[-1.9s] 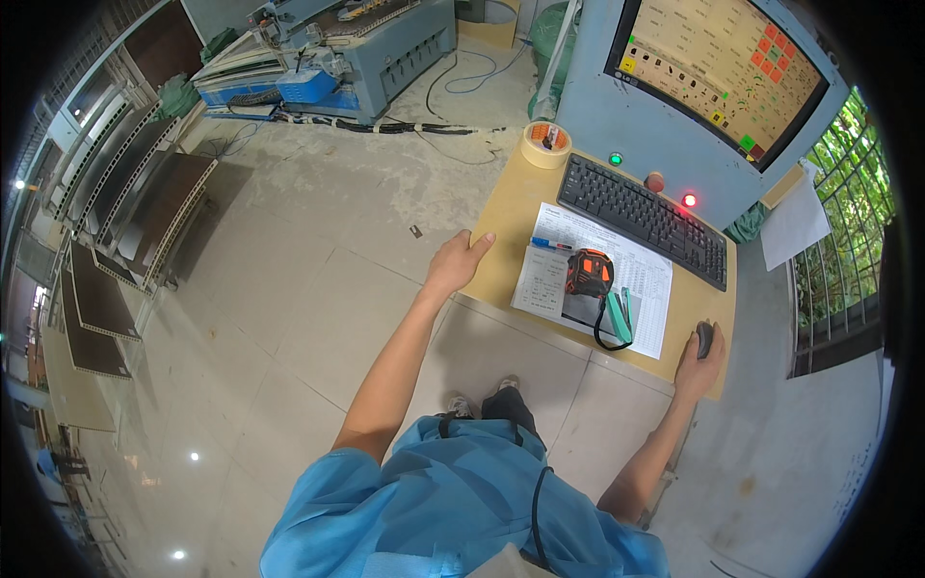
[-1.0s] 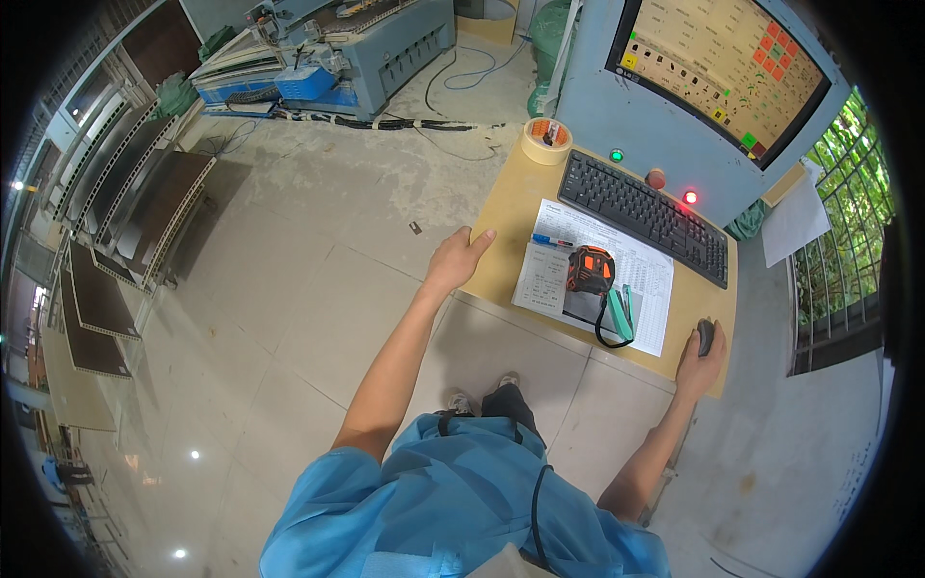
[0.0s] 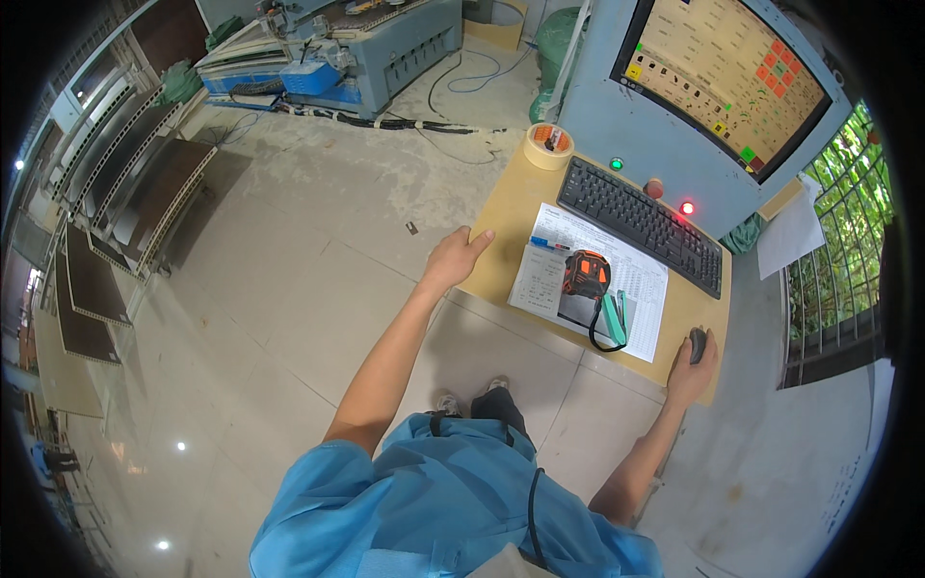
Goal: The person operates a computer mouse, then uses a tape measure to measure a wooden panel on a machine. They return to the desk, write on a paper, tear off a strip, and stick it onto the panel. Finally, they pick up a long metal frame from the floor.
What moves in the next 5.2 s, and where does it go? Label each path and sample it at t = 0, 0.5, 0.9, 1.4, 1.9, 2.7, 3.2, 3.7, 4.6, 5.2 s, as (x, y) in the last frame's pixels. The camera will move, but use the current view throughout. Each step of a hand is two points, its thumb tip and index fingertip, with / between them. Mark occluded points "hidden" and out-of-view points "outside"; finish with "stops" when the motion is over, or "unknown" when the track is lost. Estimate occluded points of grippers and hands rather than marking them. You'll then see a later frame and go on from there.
left hand: (493, 231)/(471, 248) (491, 231)/(472, 245) (492, 233)/(472, 247) (492, 233)/(472, 245) (491, 232)/(472, 247) (491, 232)/(473, 247) (488, 233)/(474, 244) (478, 229)/(472, 239) (477, 232)/(470, 238) (516, 247)/(513, 220)

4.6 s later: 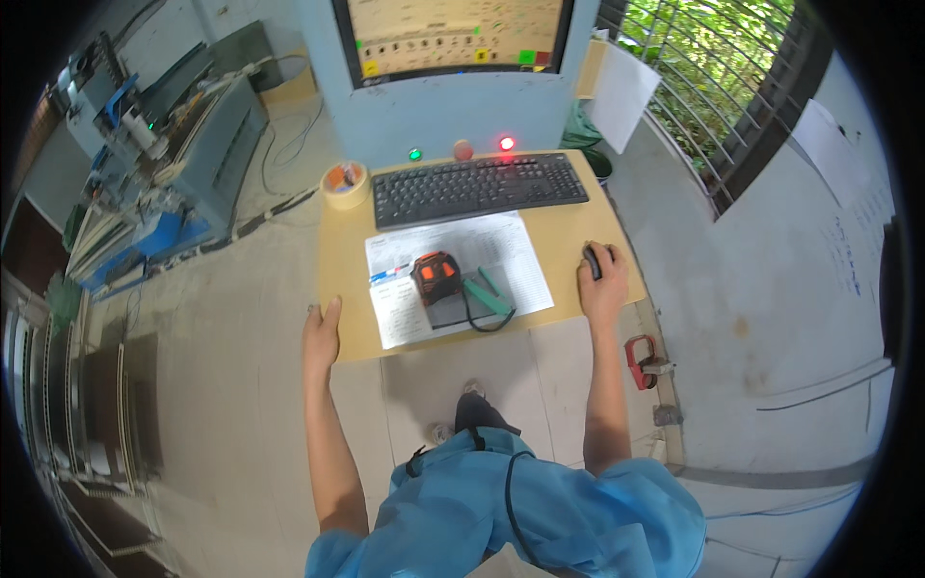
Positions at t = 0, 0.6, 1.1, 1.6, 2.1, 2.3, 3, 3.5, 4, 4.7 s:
black and orange tape measure: (437, 277) (437, 277) (439, 277) (412, 270) (372, 388) (446, 417) (499, 435) stops
left hand: (335, 299)/(337, 305) (364, 296)/(347, 276) (442, 301)/(432, 250) (430, 292)/(394, 251) (358, 394)/(365, 357) (433, 415)/(438, 387) (509, 436)/(507, 413) (508, 435)/(509, 414) (515, 431)/(515, 412) (510, 427)/(512, 412)

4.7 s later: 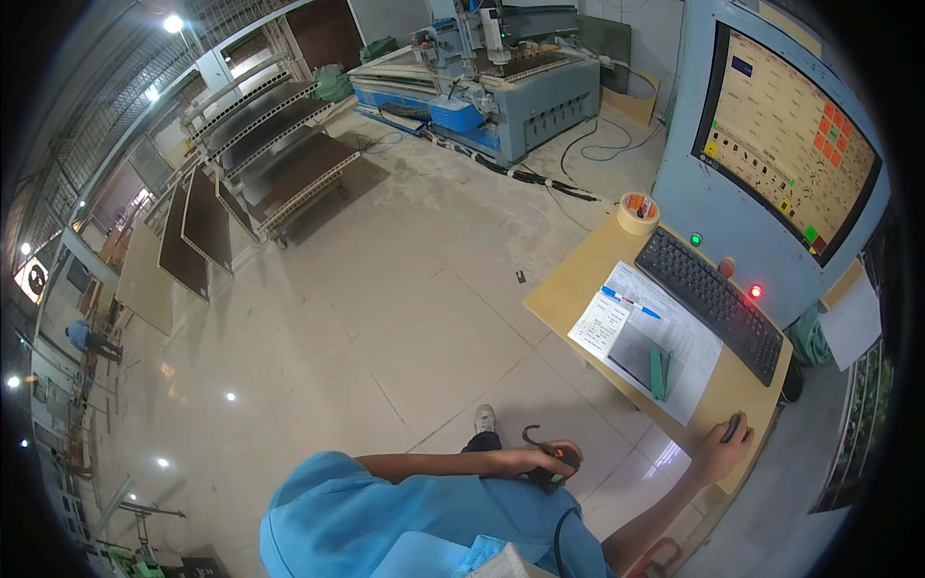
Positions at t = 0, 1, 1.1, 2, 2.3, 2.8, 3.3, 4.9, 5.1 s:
black and orange tape measure: (552, 464) (550, 460) (550, 460) (478, 357) (466, 269) (527, 204) (522, 168) (575, 66) (569, 64)
left hand: (568, 471)/(579, 466) (561, 470)/(574, 463) (561, 471)/(574, 464) (489, 351)/(501, 354) (474, 249)/(487, 267) (515, 196)/(522, 214) (517, 162)/(519, 160) (567, 62)/(570, 69) (562, 65)/(562, 69)
right hand: (729, 426)/(746, 414) (726, 430)/(745, 415) (725, 430)/(745, 416) (752, 429)/(772, 436) (503, 255)/(534, 231) (531, 189)/(529, 196) (535, 159)/(519, 167) (578, 62)/(571, 67) (568, 56)/(563, 64)

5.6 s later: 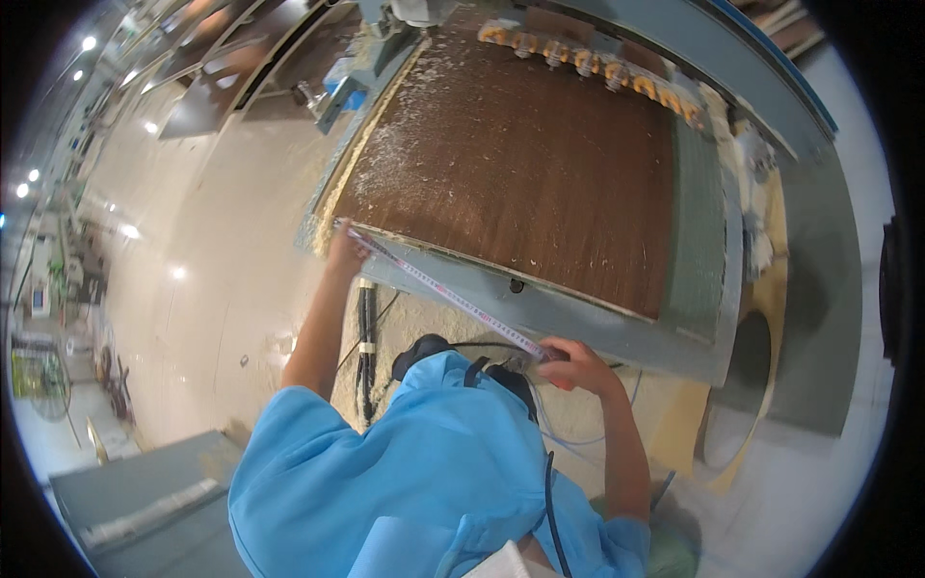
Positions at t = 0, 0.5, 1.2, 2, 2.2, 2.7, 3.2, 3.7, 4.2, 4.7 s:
black and orange tape measure: (555, 357) (521, 289) (600, 329) (646, 330) (659, 335) (661, 332) (659, 333) (653, 365) (617, 461) (592, 384)
left hand: (348, 219)/(360, 226) (435, 320)/(439, 322) (422, 254)/(433, 256) (437, 250)/(439, 257) (443, 248)/(441, 257) (441, 245)/(439, 255) (440, 244)/(438, 252) (449, 223)/(449, 228) (594, 279)/(593, 283) (618, 292)/(613, 300)
right hand: (539, 370)/(538, 357) (501, 285)/(506, 285) (592, 334)/(588, 318) (642, 344)/(640, 325) (657, 348)/(656, 327) (659, 345)/(659, 324) (654, 348)/(659, 321) (642, 379)/(645, 360) (611, 458)/(609, 444) (590, 384)/(593, 376)

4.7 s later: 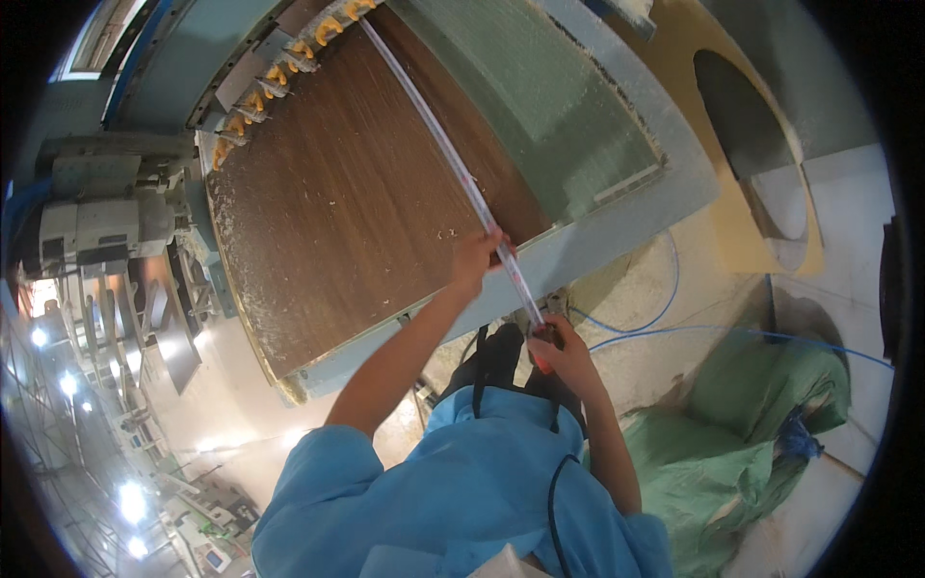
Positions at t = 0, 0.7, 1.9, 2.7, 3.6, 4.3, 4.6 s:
black and orange tape measure: (545, 344) (540, 341) (474, 229) (462, 220) (437, 197) (488, 266) (507, 305)
left hand: (498, 229)/(504, 237) (415, 110)/(425, 115) (364, 93)/(375, 104) (364, 92)/(377, 104) (350, 91)/(367, 98) (354, 92)/(367, 102) (362, 92)/(367, 100)
right hand: (537, 352)/(543, 333) (519, 372)/(534, 343) (455, 235)/(470, 212) (446, 222)/(459, 204) (421, 183)/(427, 198) (468, 266)/(486, 253) (486, 305)/(503, 293)

